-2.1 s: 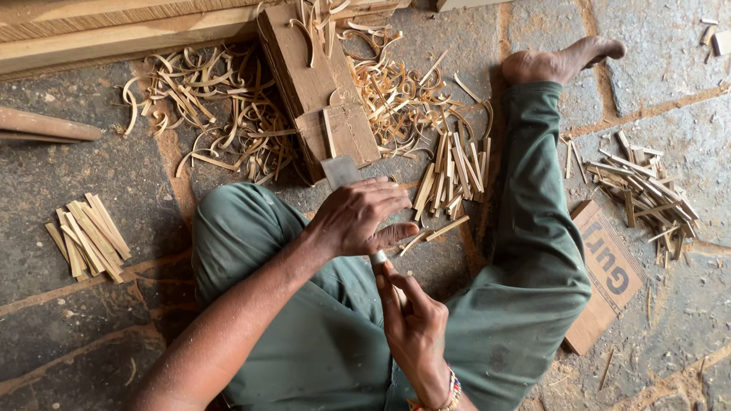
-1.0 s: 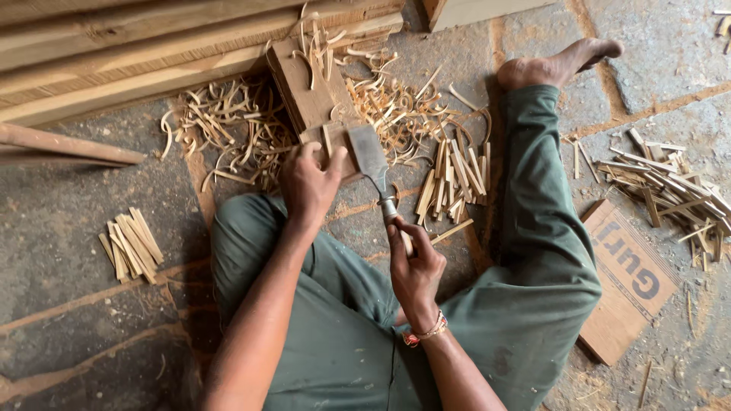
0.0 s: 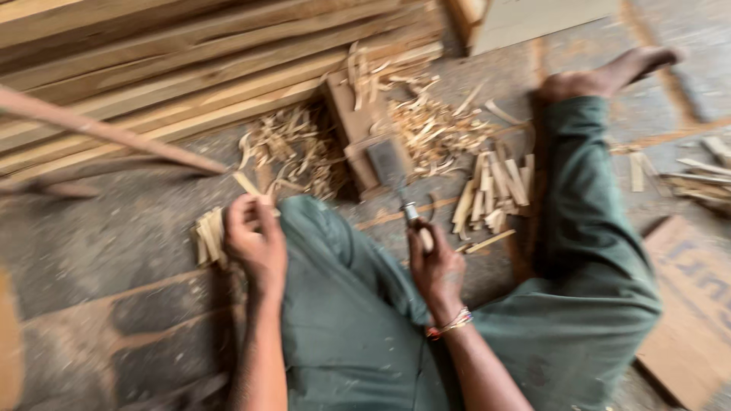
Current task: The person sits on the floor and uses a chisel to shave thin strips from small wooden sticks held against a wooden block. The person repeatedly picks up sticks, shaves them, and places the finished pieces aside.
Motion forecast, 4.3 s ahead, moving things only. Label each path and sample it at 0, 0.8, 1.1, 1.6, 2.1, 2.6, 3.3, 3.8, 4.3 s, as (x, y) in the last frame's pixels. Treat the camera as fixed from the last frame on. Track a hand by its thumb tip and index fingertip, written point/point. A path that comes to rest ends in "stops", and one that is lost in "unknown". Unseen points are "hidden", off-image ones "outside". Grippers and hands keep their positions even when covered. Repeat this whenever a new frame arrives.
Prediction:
small flat wooden stick: hidden hidden hidden hidden hidden (374, 174) (370, 165) stops
left hand: (263, 205)/(256, 203) (333, 186)/(333, 183) (464, 208)/(470, 217) (473, 205)/(471, 209) (499, 226)/(495, 215) (358, 165)/(358, 152) (381, 190)/(377, 181) (376, 183)/(368, 164) (378, 182)/(366, 155)
right hand: (410, 231)/(419, 224) (398, 239)/(410, 223) (393, 260)/(401, 257) (397, 255)/(411, 230) (395, 253)/(403, 253) (411, 244)/(426, 221) (410, 238)/(428, 219) (412, 238)/(429, 219) (414, 233)/(431, 214)

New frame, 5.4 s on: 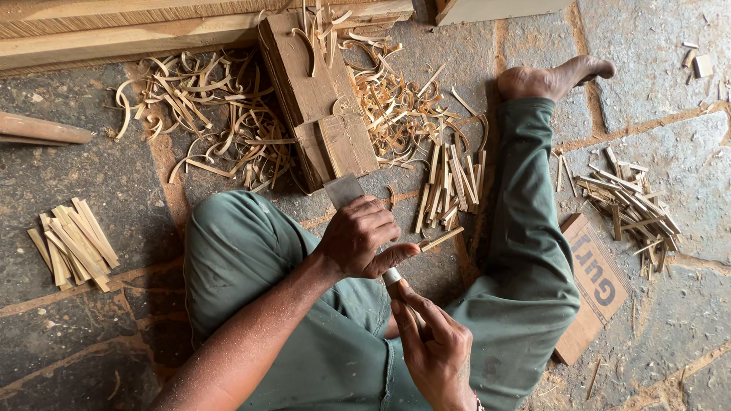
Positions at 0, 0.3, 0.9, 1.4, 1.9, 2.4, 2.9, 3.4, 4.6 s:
wide-bladed chisel: (376, 245) (370, 241) (372, 243) (355, 186) (393, 233) (384, 242) (367, 203) (382, 189) (436, 198)
small flat wooden stick: (326, 150) (326, 150) (326, 150) (326, 150) (326, 150) (326, 150) (326, 150) (344, 133) (326, 145)
left hand: (417, 254)/(387, 242) (412, 253)/(405, 214) (416, 254)/(412, 226) (396, 204)/(393, 184) (438, 271)/(402, 255) (435, 275)/(404, 258) (411, 215)/(406, 194) (360, 166)/(353, 153) (328, 161)/(322, 166)
right hand: (398, 306)/(404, 286) (390, 303)/(394, 289) (388, 298)/(390, 291) (365, 234)/(366, 230) (412, 293)/(416, 274) (402, 304)/(404, 288) (378, 249)/(381, 249) (396, 238)/(399, 222) (441, 245)/(446, 232)

